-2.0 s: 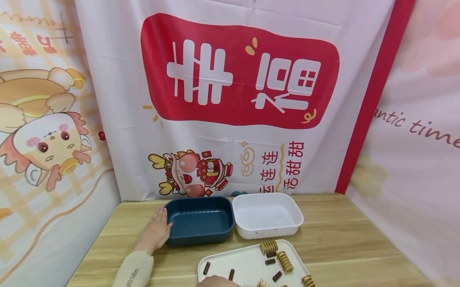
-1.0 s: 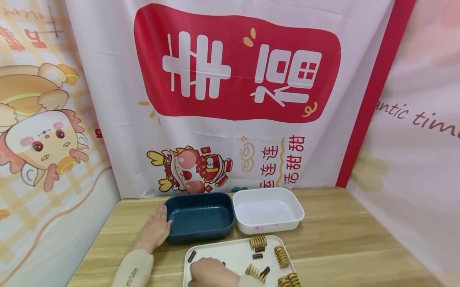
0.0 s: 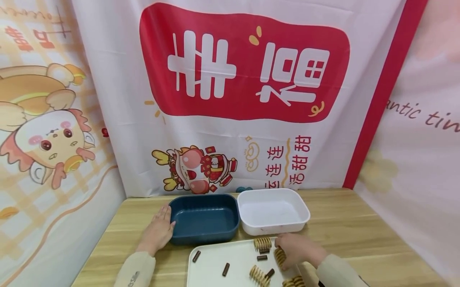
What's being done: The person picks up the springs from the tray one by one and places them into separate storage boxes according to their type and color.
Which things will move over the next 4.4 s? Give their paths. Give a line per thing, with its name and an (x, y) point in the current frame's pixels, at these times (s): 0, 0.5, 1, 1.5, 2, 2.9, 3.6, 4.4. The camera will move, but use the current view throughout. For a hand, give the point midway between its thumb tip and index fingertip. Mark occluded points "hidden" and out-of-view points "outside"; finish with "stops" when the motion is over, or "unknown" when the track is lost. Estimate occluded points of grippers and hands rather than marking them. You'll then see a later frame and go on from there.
large yellow spring: (280, 257) (279, 257) (279, 257) (281, 254) (269, 230) (261, 194) (250, 215) (247, 219)
right hand: (277, 258) (277, 259) (276, 259) (275, 258) (262, 231) (259, 190) (245, 219) (247, 214)

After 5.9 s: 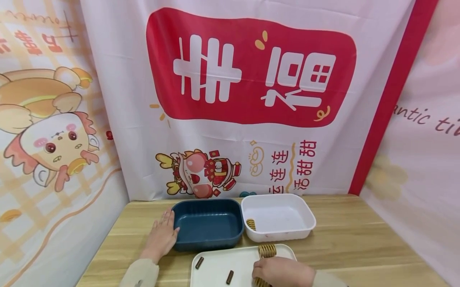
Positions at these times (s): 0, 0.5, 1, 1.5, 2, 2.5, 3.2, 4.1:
large yellow spring: (261, 282) (259, 283) (260, 283) (260, 283) (260, 278) (258, 272) (260, 249) (264, 224)
right hand: (253, 286) outside outside outside (251, 282) (252, 271) (252, 247) (257, 221)

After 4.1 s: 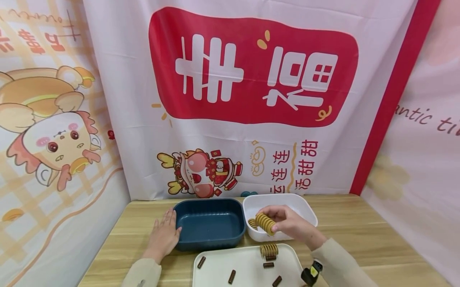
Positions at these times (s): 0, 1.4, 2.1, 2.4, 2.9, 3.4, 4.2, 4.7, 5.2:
right hand: (260, 221) (263, 221) (263, 226) (263, 226) (263, 227) (261, 225) (266, 219) (260, 242) (265, 249)

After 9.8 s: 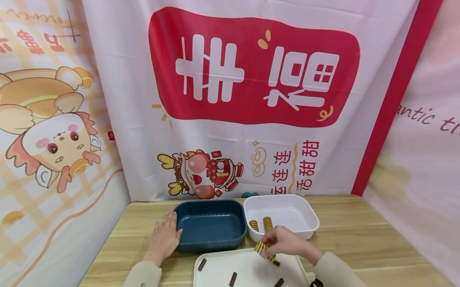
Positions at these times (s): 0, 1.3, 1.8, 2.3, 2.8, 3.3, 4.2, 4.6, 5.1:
large yellow spring: (264, 251) (270, 233) (271, 225) (274, 213) (279, 206) (285, 209) (280, 221) (279, 223) (280, 226)
right hand: (258, 251) (263, 230) (266, 222) (271, 213) (276, 205) (279, 209) (277, 222) stops

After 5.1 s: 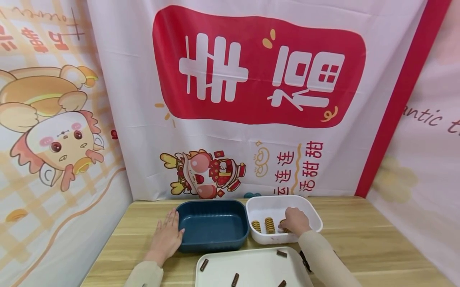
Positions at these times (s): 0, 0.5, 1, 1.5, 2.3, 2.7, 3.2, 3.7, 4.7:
large yellow spring: (285, 228) (307, 225) stops
right hand: (280, 224) (275, 220) (273, 263) outside outside outside outside outside outside

